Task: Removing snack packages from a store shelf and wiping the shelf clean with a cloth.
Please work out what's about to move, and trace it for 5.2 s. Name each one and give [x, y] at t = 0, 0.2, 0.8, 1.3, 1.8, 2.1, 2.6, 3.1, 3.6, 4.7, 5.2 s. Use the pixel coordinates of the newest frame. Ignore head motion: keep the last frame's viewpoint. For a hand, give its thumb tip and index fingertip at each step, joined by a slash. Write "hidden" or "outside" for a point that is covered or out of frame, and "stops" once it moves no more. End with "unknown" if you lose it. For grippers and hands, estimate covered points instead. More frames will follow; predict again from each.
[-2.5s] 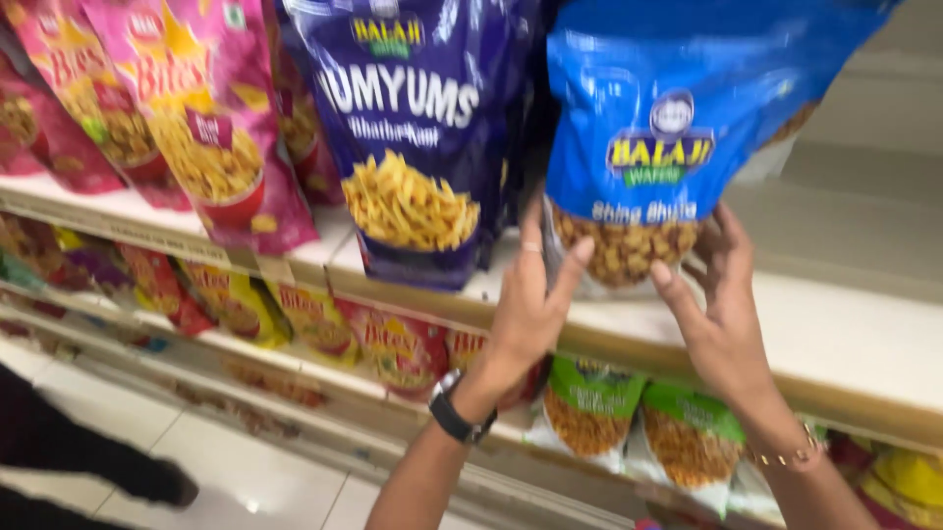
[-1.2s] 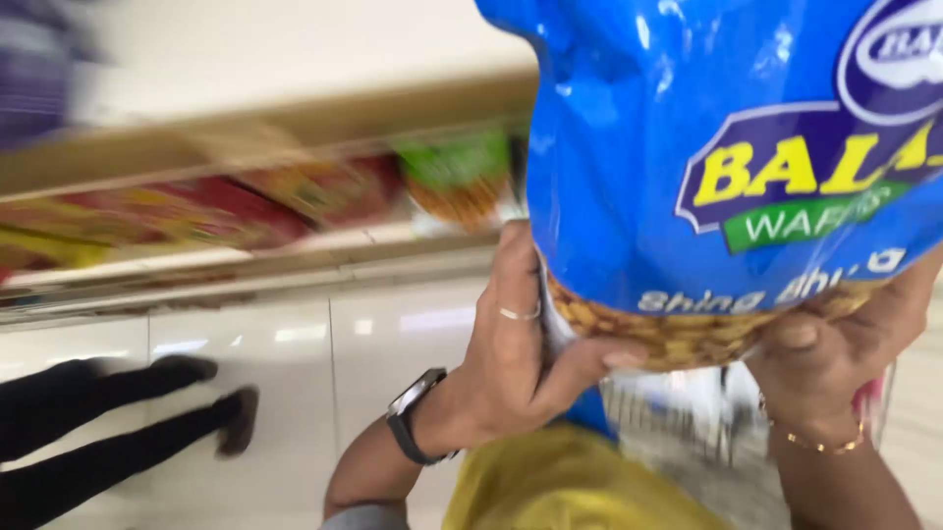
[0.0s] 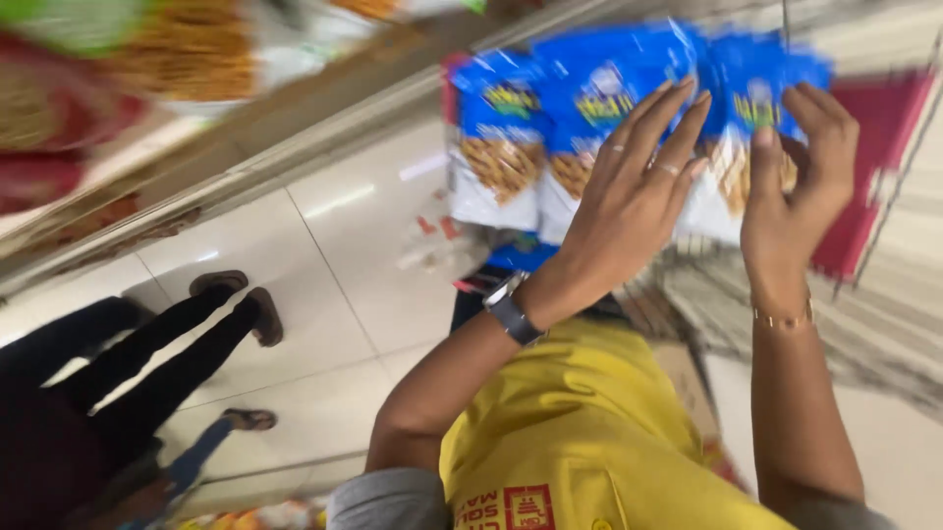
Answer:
blue Balaji Shing Bhujia packet: hidden hidden hidden hidden hidden hidden [438, 68] [770, 206] [717, 169] hidden hidden
left hand: [699, 169]/[699, 103] [476, 90]/outside unknown
right hand: [758, 128]/[785, 91] [650, 58]/outside unknown

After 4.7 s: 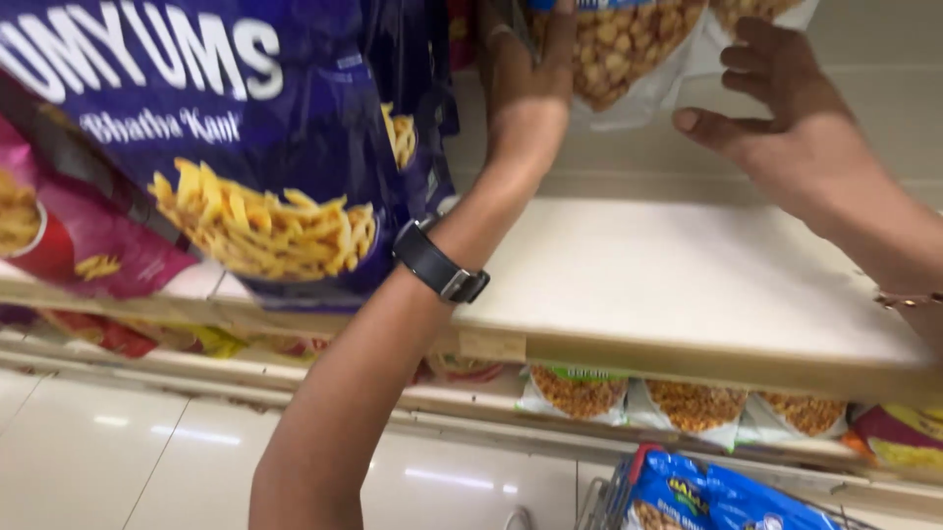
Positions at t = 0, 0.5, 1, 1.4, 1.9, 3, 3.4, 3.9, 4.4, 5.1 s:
blue Balaji Shing Bhujia packet: [626, 52] outside [736, 51] [794, 80] outside outside outside hidden hidden hidden
blue Balaji Shing Bhujia packet: [759, 18] [759, 18] [759, 18] [759, 18] [759, 18] [759, 18] [759, 18] [759, 18] outside outside
left hand: [578, 7]/outside [613, 50]/[558, 59] [630, 153]/[589, 136] [684, 162]/[656, 127] outside/[909, 475] outside outside [767, 12]/outside outside outside
right hand: [682, 126]/[747, 26] [683, 99]/[713, 53] [744, 227]/[769, 157] [779, 211]/[795, 164] outside outside outside [800, 113]/[850, 39] [736, 67]/outside [780, 15]/outside

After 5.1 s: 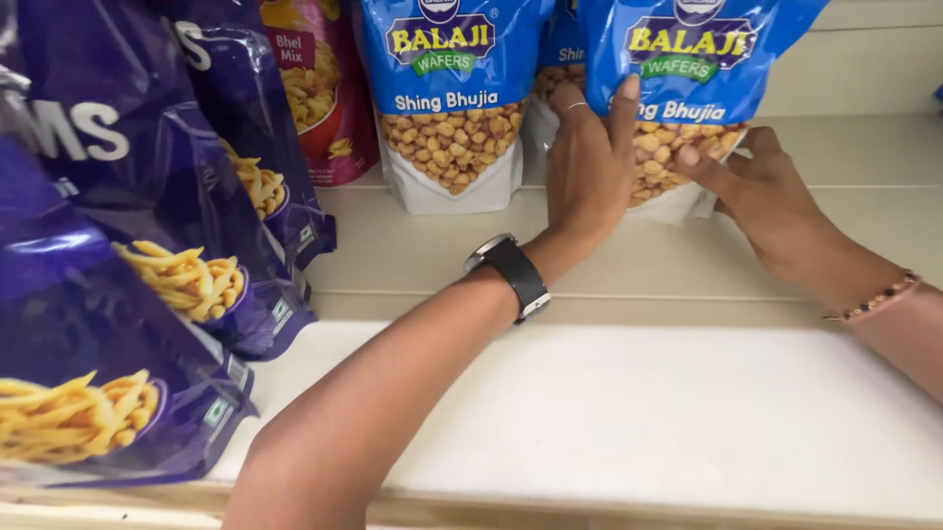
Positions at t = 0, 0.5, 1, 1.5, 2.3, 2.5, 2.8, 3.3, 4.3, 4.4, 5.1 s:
blue Balaji Shing Bhujia packet: [685, 91] outside outside outside outside outside stops
blue Balaji Shing Bhujia packet: [449, 96] [449, 96] [449, 96] [449, 96] [449, 96] [449, 96] [449, 96] [449, 96] [489, 68] [500, 75] outside
left hand: [635, 81]/[593, 96] [930, 366]/[791, 315] unknown
right hand: [689, 149]/[714, 132] [935, 437]/[929, 369] outside outside outside outside outside [582, 400]/[601, 262] [516, 188]/[542, 167] [533, 206]/[561, 176] outside

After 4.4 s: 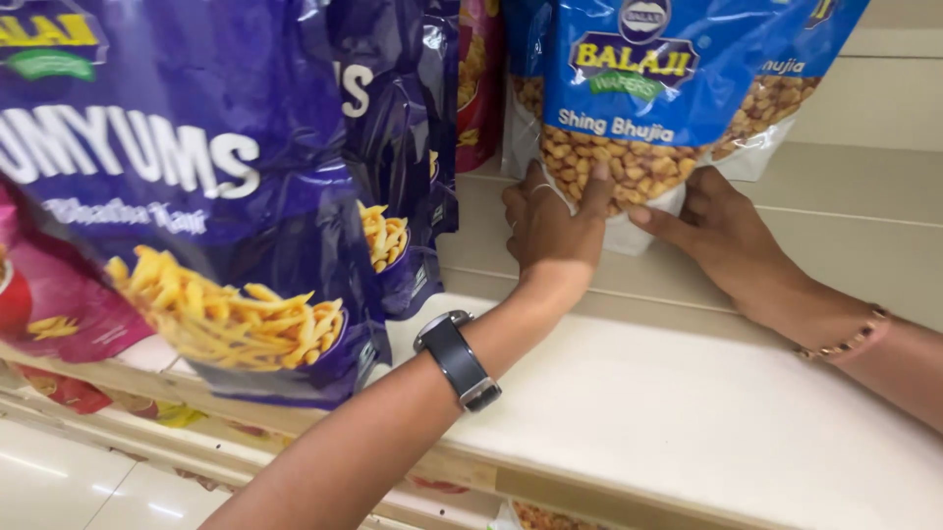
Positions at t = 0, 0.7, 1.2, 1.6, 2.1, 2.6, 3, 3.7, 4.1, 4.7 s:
blue Balaji Shing Bhujia packet: [626, 118] outside outside outside outside outside stops
blue Balaji Shing Bhujia packet: [781, 85] [781, 85] [781, 85] [781, 85] [781, 85] [781, 85] [781, 85] [781, 85] [705, 2] [767, 43]
left hand: [605, 169]/[524, 164] outside/[767, 491] outside outside outside outside outside [762, 100]/[699, 54] [735, 40]/[628, 21] [724, 67]/[677, 78]
right hand: [638, 216]/[660, 195] outside outside outside outside outside outside [784, 214]/[833, 156] [738, 138]/[787, 96] [755, 160]/[792, 134]

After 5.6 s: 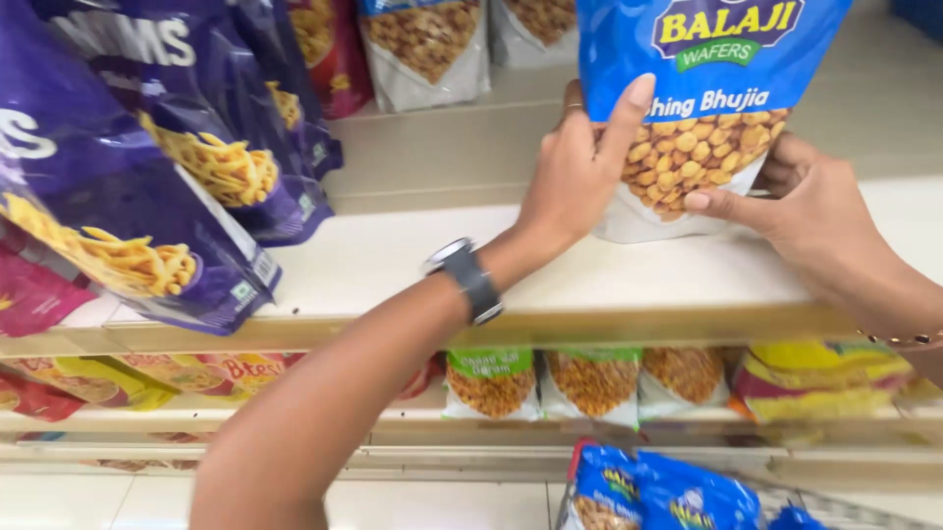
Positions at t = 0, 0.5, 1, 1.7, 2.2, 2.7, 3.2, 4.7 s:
blue Balaji Shing Bhujia packet: [695, 103] [920, 436] outside outside outside stops
blue Balaji Shing Bhujia packet: [533, 26] [533, 26] [533, 26] [533, 26] [533, 26] [533, 26] outside [620, 36]
left hand: [642, 96]/[610, 94] [903, 438]/[821, 341] outside outside [709, 280]/[706, 241] [550, 74]/[499, 53] [521, 8]/[490, 25] [566, 111]/[562, 89]
right hand: [698, 206]/[714, 161] outside/[923, 458] outside outside [807, 413]/[815, 401] [596, 200]/[605, 189] [595, 132]/[609, 112] [589, 123]/[645, 41]

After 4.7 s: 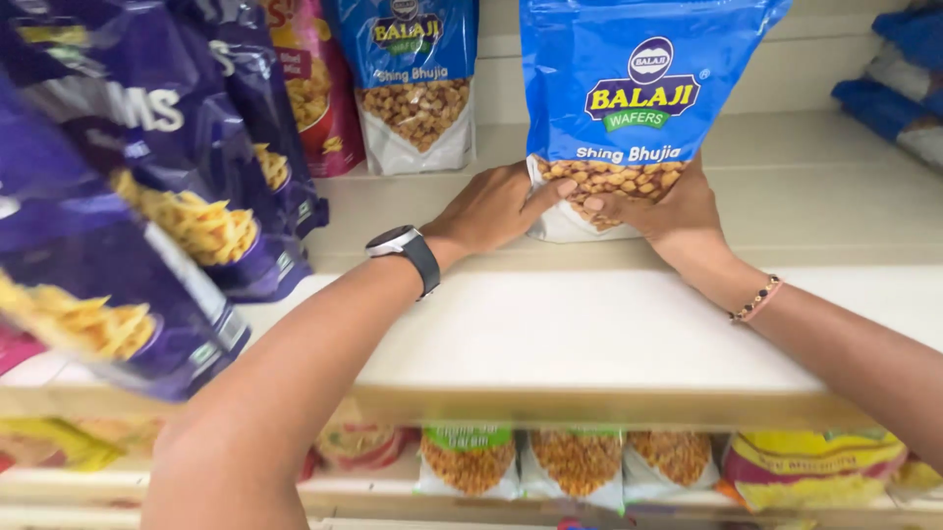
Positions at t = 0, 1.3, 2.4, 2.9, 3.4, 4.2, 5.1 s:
blue Balaji Shing Bhujia packet: [631, 121] outside outside hidden hidden hidden hidden
blue Balaji Shing Bhujia packet: [410, 81] [410, 81] [410, 81] [450, 112] [473, 96] [620, 121] outside
left hand: [571, 184]/[569, 166] outside [457, 101]/[447, 109] [433, 84]/[408, 94] [460, 109]/[435, 81] [567, 210]/[539, 183] outside
right hand: [593, 200]/[650, 136] outside [608, 310]/[617, 300] [528, 202]/[533, 186] [520, 169]/[564, 117] [603, 264]/[609, 230] outside

